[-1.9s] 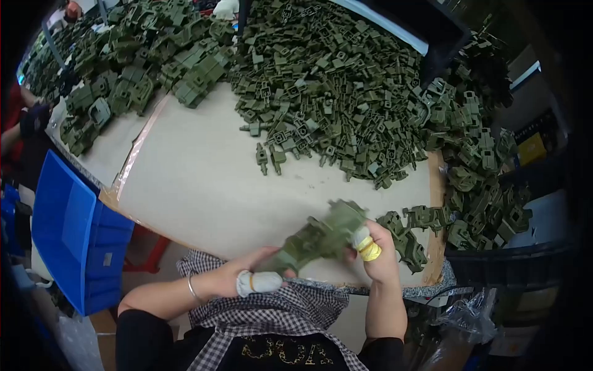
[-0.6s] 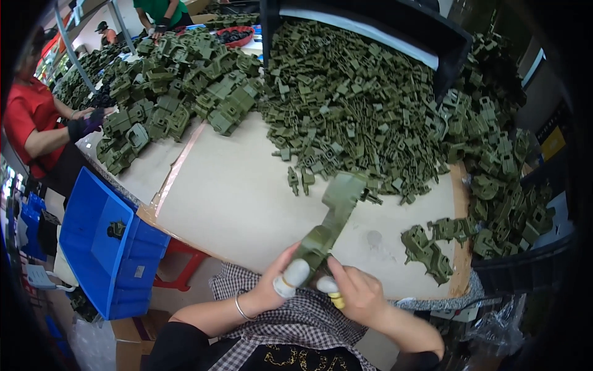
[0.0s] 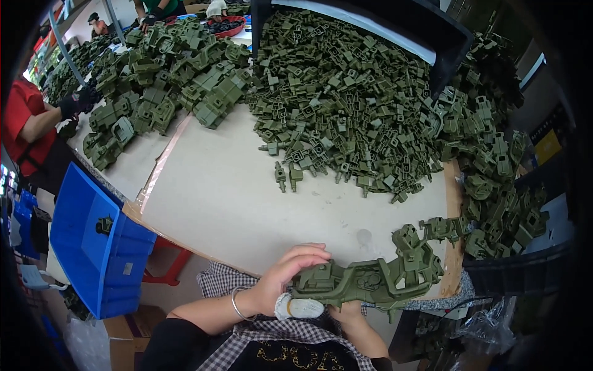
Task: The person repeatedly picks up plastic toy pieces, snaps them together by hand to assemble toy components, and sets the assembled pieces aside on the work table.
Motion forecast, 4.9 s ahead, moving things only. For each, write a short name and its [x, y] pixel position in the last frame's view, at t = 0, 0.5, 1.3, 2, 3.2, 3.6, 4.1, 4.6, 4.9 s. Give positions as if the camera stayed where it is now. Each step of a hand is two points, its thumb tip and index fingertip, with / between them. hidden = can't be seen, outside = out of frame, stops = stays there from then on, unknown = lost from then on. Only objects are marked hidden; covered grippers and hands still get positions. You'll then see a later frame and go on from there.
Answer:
green toy vehicle half shell: [361, 281] [324, 259] [284, 248] [277, 247] [297, 270] [294, 263] [303, 244] [320, 255] [320, 257]
green toy vehicle half shell: [410, 243] [410, 243] [355, 249] [312, 267] [322, 268] [314, 263] [310, 235] [332, 244] [335, 245]
left hand: [319, 306]/[326, 263] [303, 236]/[308, 239] [256, 229]/[294, 219] [262, 243]/[284, 220] [304, 259]/[310, 238] [283, 230]/[310, 220] [272, 221]/[257, 162] [311, 247]/[326, 226] [309, 250]/[319, 232]
right hand: [326, 293]/[327, 273] [318, 293]/[317, 281] [329, 291]/[371, 256] [295, 300]/[328, 261] [310, 267]/[336, 227] [309, 257]/[337, 209] [333, 267]/[337, 227] [331, 260]/[340, 230] [334, 265]/[340, 231]

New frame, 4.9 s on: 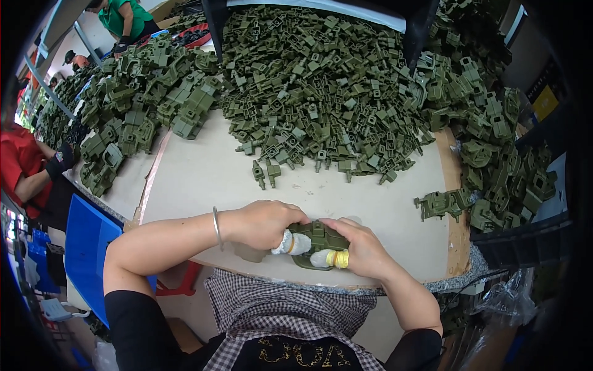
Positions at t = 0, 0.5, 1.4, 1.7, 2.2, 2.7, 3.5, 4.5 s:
green toy vehicle half shell: [308, 249] [295, 235] [293, 241] [297, 238] [280, 232] [87, 114] hidden hidden
green toy vehicle half shell: [315, 236] [296, 223] [296, 231] [298, 228] [279, 221] [90, 107] hidden hidden
green toy vehicle half shell: [442, 204] [442, 204] [442, 204] [442, 204] [442, 204] [442, 204] [450, 216] [439, 259]
left hand: [294, 243]/[304, 223] [254, 224]/[269, 187] [257, 242]/[263, 213] [260, 243]/[263, 214] [249, 234]/[251, 202] [95, 124]/[93, 124] [222, 248]/[215, 228] [238, 257]/[237, 241]
right hand: [323, 255]/[325, 220] [334, 234]/[334, 207] [279, 243]/[272, 214] [272, 247]/[269, 213] [291, 266]/[284, 216] [415, 242]/[435, 221] [432, 235]/[449, 219] [408, 204]/[437, 165]

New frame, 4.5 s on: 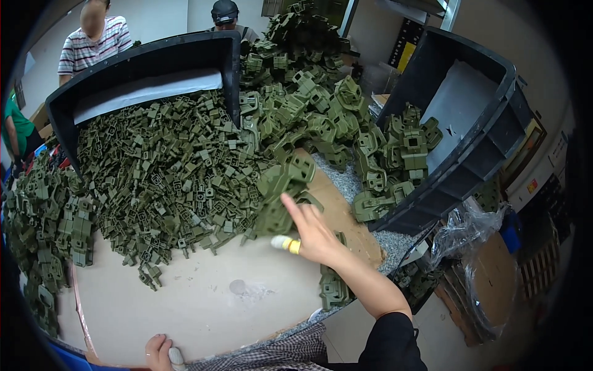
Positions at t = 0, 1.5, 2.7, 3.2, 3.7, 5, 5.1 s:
green toy vehicle half shell: [283, 193] [267, 208] stops
right hand: [278, 245]/[287, 197] [439, 145]/[479, 138] [463, 158]/[492, 154] [449, 183]/[483, 179] [372, 192]/[383, 178] [320, 239]/[336, 211] [334, 245]/[346, 219]

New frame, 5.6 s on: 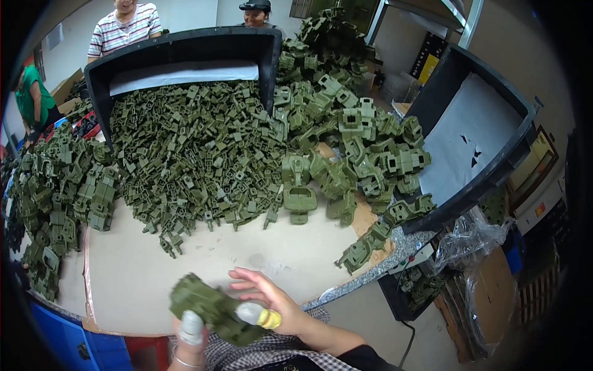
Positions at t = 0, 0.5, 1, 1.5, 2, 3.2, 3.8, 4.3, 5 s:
green toy vehicle half shell: [361, 250] [300, 253] [307, 253] stops
green toy vehicle half shell: [215, 309] [175, 318] [202, 331] [198, 323] [231, 334] [160, 335] [229, 327] [257, 328] [255, 346]
small green plastic peg: hidden hidden hidden [208, 291] hidden [182, 290] hidden hidden hidden
left hand: [189, 313]/[188, 280] [126, 305]/[135, 288] [177, 306]/[205, 299] [176, 300]/[191, 284] [246, 356]/[238, 317] [125, 314]/[154, 295] [229, 343]/[209, 303] [259, 343]/[239, 306] [254, 361]/[247, 345]
right hand: [248, 315]/[238, 273] [290, 262]/[301, 227] [275, 226]/[274, 210] [224, 299]/[216, 284] [231, 322]/[217, 302] [191, 301]/[182, 285] [242, 318]/[243, 300] [268, 322]/[256, 308] [265, 344]/[255, 333]

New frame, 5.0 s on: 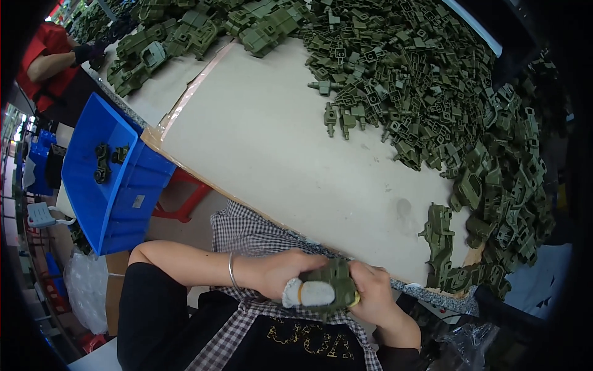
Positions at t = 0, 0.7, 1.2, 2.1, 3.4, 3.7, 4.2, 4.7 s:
green toy vehicle half shell: [438, 243] [438, 243] [438, 243] [438, 243] [438, 243] [438, 243] [366, 211] [331, 208]
green toy vehicle half shell: [329, 286] [308, 186] [312, 177] [381, 253] [367, 217] [305, 203] [321, 203] [312, 190]
small green plastic peg: hidden [346, 160] [357, 142] hidden hidden [337, 161] hidden hidden
small green plastic peg: hidden hidden [319, 231] hidden hidden [325, 248] hidden hidden
left hand: [316, 301]/[321, 278] [277, 181]/[306, 202] [269, 191]/[307, 198] [336, 281]/[345, 224] [324, 253]/[340, 205] [287, 193]/[325, 181] [290, 179]/[328, 163] [297, 168]/[333, 161]
right hand: [337, 289]/[342, 273] [405, 183]/[415, 164] [336, 249]/[336, 228] [329, 247]/[334, 230] [340, 246]/[344, 230] [421, 266]/[454, 249] [348, 258]/[396, 229] [316, 259]/[360, 213]

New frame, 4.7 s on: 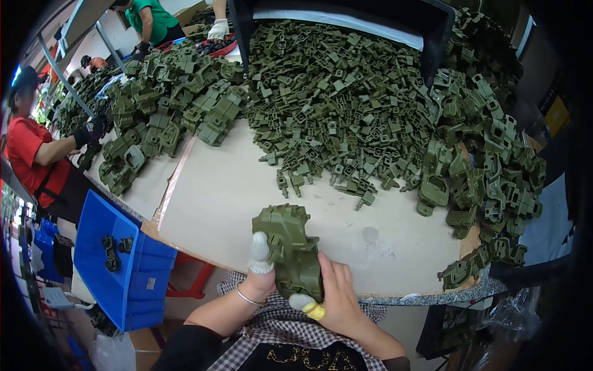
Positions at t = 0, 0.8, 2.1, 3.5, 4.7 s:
green toy vehicle half shell: [302, 255] [324, 276] [330, 249] [336, 233] hidden
green toy vehicle half shell: [278, 246] [302, 279] [323, 262] [332, 243] hidden
left hand: [258, 232]/[293, 217] [305, 264]/[316, 248] [308, 250]/[324, 233] [287, 247]/[296, 218] [141, 101]/[128, 101]
right hand: [301, 299]/[324, 252] [313, 275]/[332, 235] [337, 264]/[342, 233] [310, 239]/[311, 211] [448, 234]/[469, 208]

